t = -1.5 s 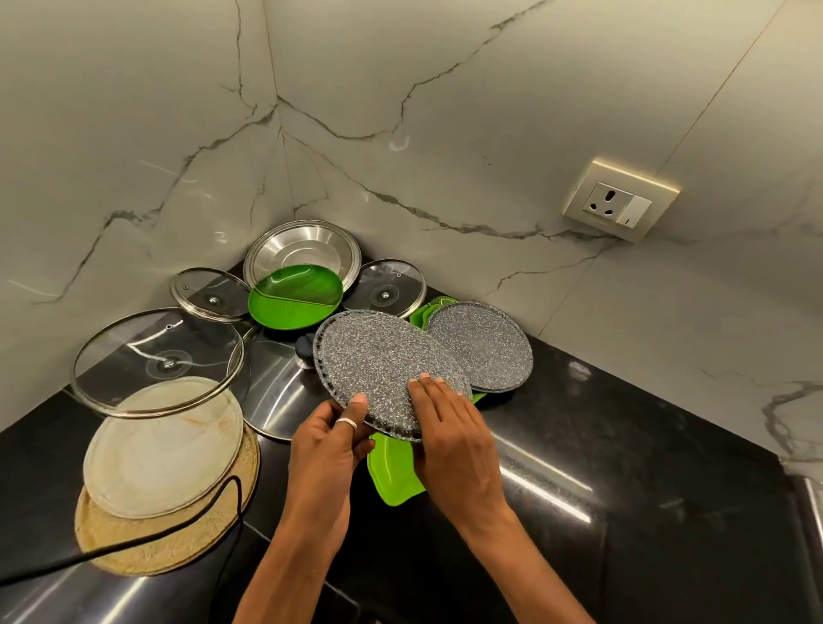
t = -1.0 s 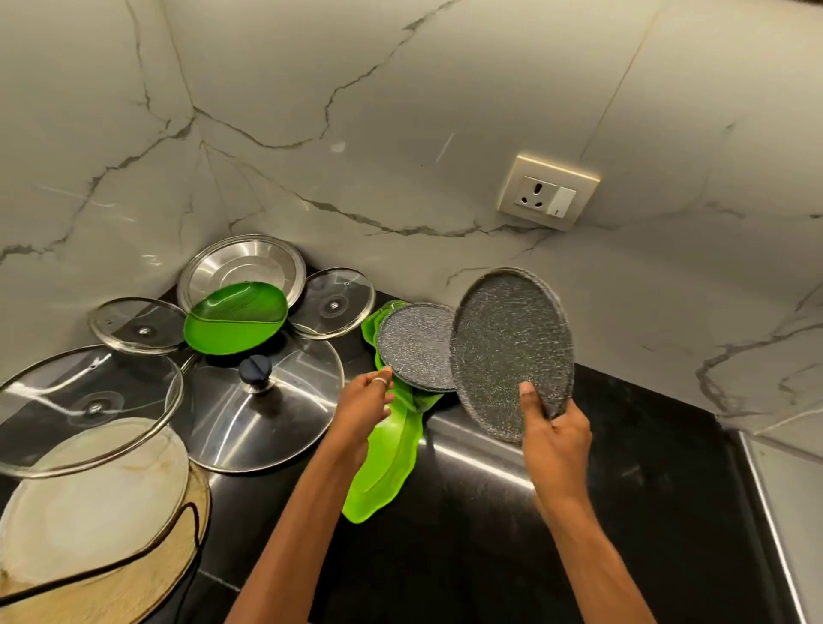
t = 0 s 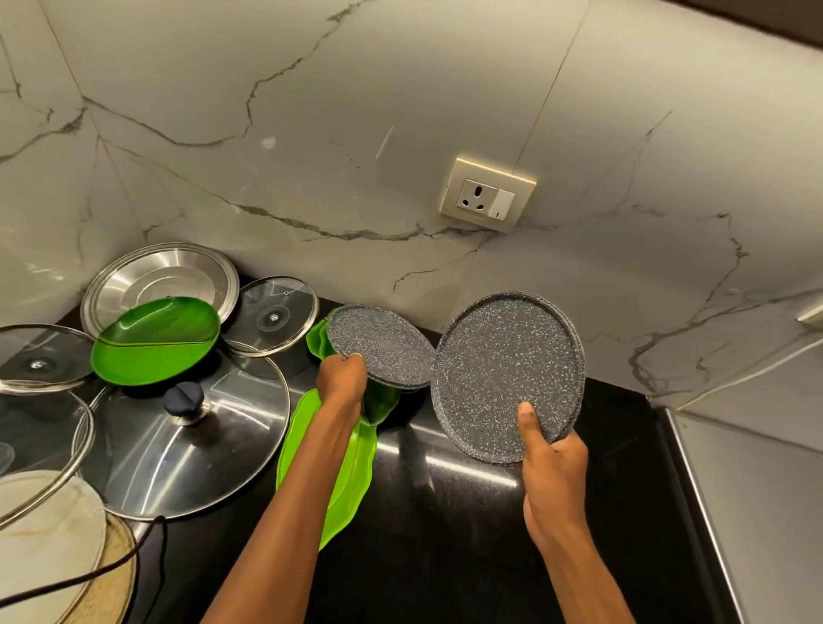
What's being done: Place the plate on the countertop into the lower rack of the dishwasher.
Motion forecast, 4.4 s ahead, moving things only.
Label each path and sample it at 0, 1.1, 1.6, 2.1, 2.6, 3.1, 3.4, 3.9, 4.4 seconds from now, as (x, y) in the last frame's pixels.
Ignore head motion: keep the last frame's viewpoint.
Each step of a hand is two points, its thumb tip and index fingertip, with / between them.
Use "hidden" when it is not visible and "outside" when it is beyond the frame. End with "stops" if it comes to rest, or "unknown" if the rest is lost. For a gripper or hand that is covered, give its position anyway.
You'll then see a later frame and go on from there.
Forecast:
grey speckled plate: (507, 377) outside outside outside outside outside outside outside outside
grey speckled plate: (382, 346) outside outside outside outside outside outside outside outside
left hand: (357, 362)/(362, 371) outside outside outside outside outside outside outside outside
right hand: (523, 406)/(524, 390) outside outside outside outside outside outside outside outside

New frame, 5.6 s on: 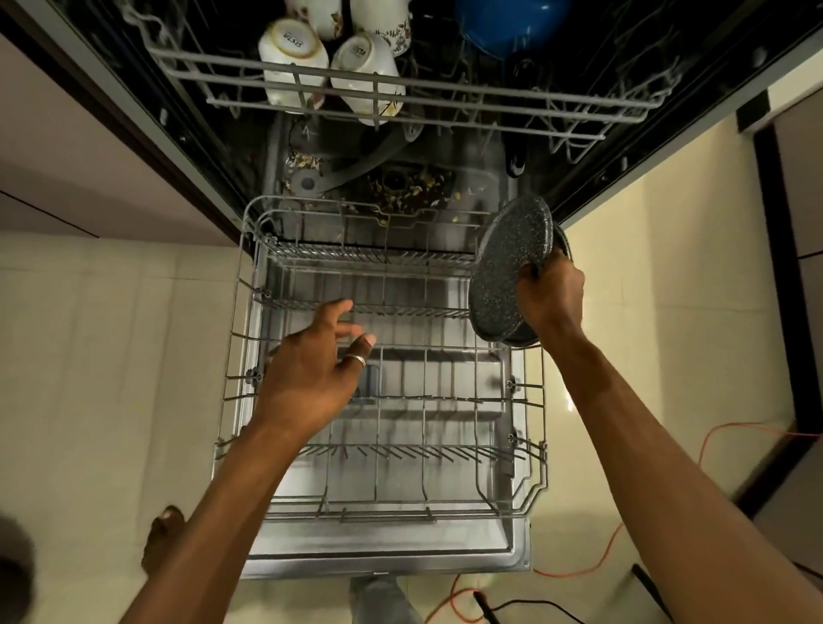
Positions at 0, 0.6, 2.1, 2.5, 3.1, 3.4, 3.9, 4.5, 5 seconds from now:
grey speckled plate: (511, 270) (491, 279) (476, 266) stops
left hand: (371, 333)/(349, 294) (381, 349)/(362, 305) (282, 343)/(278, 295) unknown
right hand: (533, 269)/(532, 258) (510, 274)/(518, 274) (447, 281)/(445, 297) unknown

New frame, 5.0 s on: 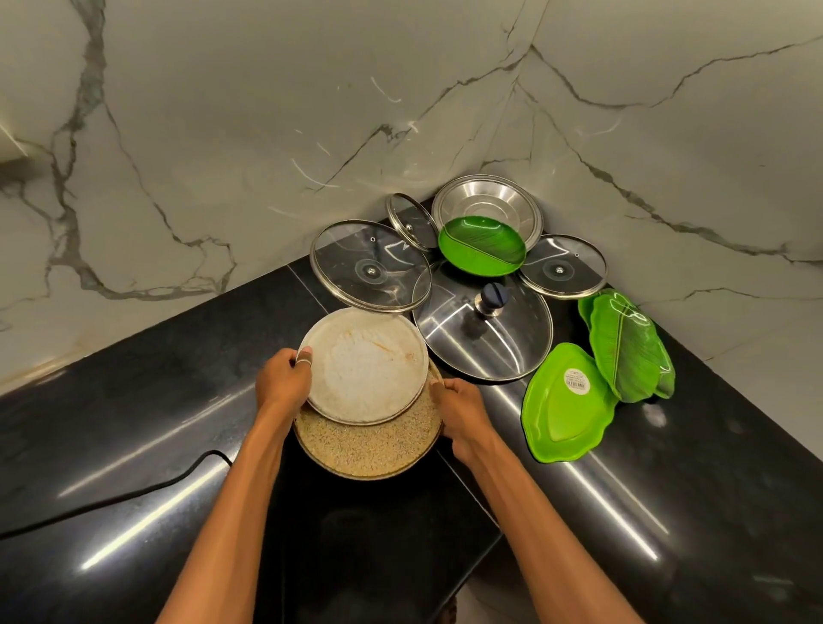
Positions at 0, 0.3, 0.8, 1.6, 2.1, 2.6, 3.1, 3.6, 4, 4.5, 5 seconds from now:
white plate: (363, 365) (336, 360) (487, 438) outside outside outside outside outside outside outside outside
tan speckled plate: (369, 425) (463, 410) (689, 530) outside hidden hidden outside outside outside outside outside
left hand: (303, 346)/(306, 364) (265, 339)/(275, 350) (420, 400)/(425, 401) outside outside outside outside outside outside outside outside
right hand: (427, 386)/(425, 396) (538, 384)/(524, 396) (787, 569)/(749, 553) unknown

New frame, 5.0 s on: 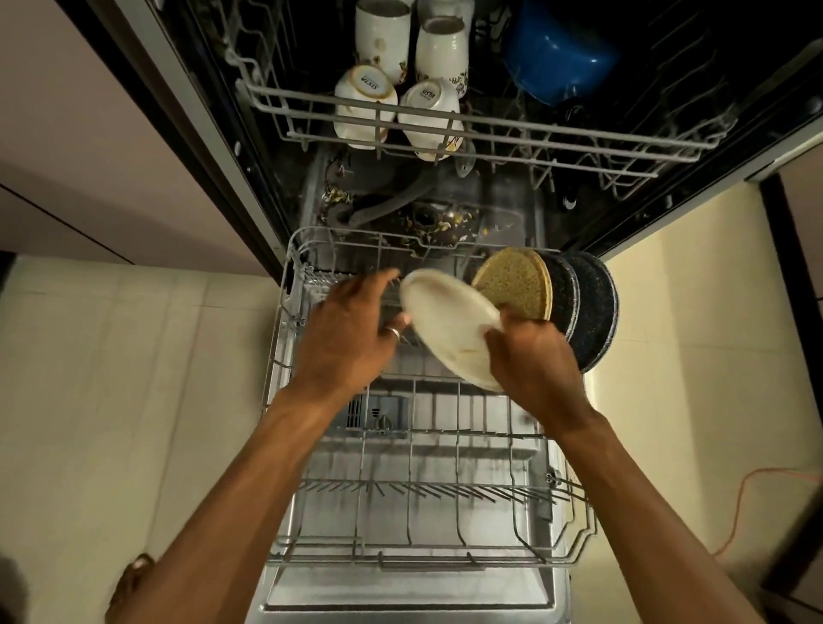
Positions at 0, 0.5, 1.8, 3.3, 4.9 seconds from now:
white plate: (455, 329) (490, 303) (435, 311) stops
left hand: (407, 315)/(395, 269) (374, 337)/(356, 302) (240, 320)/(237, 299) unknown
right hand: (487, 324)/(496, 326) (513, 300)/(522, 296) (357, 261)/(366, 303) unknown

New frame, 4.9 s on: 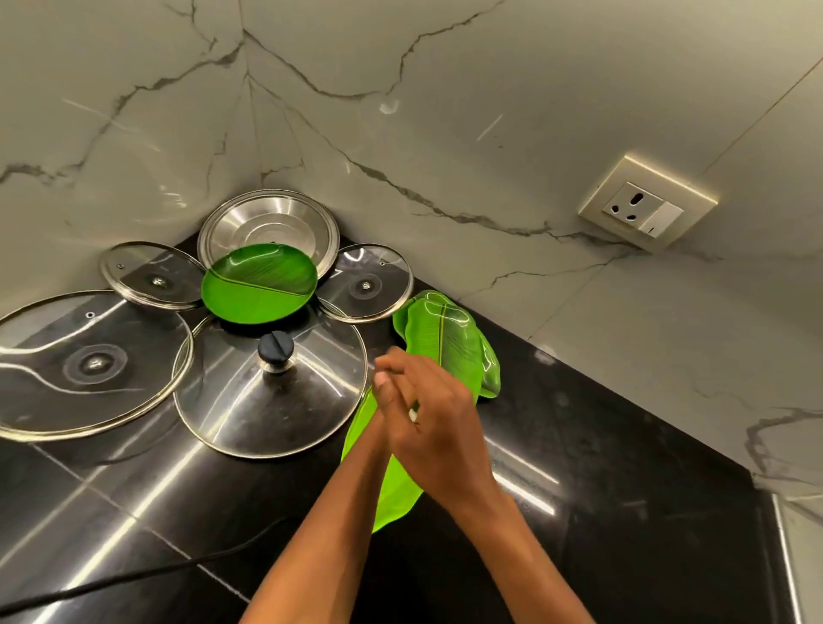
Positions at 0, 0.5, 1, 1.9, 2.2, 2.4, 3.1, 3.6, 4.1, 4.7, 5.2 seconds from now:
green leaf-shaped plate: hidden (334, 361) (102, 358) (63, 352) (136, 365) (209, 396) outside hidden hidden outside outside
round green plate: (259, 283) (259, 283) (259, 283) (252, 265) (310, 297) (372, 347) outside outside hidden outside outside
right hand: (384, 375)/(379, 365) (430, 304)/(422, 300) (298, 316)/(279, 293) (287, 302)/(277, 297) (328, 339)/(330, 357) (390, 372)/(393, 398) outside outside unknown

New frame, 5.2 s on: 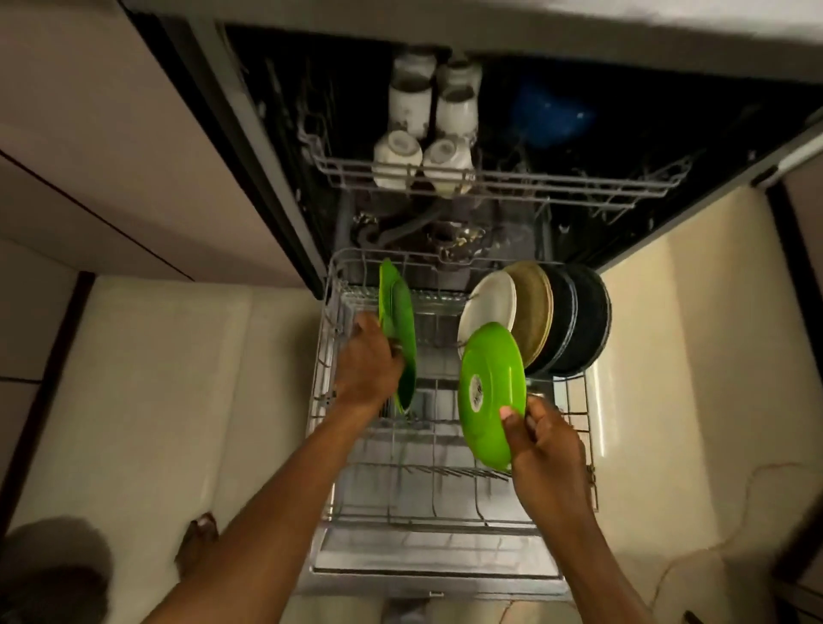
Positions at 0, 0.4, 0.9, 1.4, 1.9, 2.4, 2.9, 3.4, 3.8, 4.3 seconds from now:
green leaf-shaped plate: (397, 335) (420, 320) (430, 322) (433, 325) (416, 312) (424, 318) (428, 316) stops
round green plate: (492, 395) (486, 400) (485, 380) (491, 385) (492, 381) (486, 385) (492, 387) (491, 388) (482, 375) (483, 379)
left hand: (394, 346)/(376, 329) (420, 324)/(403, 312) (434, 334)/(422, 322) (445, 324)/(426, 317) (416, 301)/(401, 290) (429, 310)/(415, 297) (436, 307)/(422, 299) (432, 314)/(419, 303) (438, 318)/(420, 313) (444, 339)/(418, 336)
right hand: (505, 406)/(501, 418) (496, 415)/(493, 426) (493, 391)/(489, 402) (499, 397)/(498, 412) (499, 393)/(496, 406) (492, 396)/(489, 410) (497, 398)/(493, 409) (496, 398)/(495, 412) (488, 386)/(483, 393) (487, 389)/(482, 395)

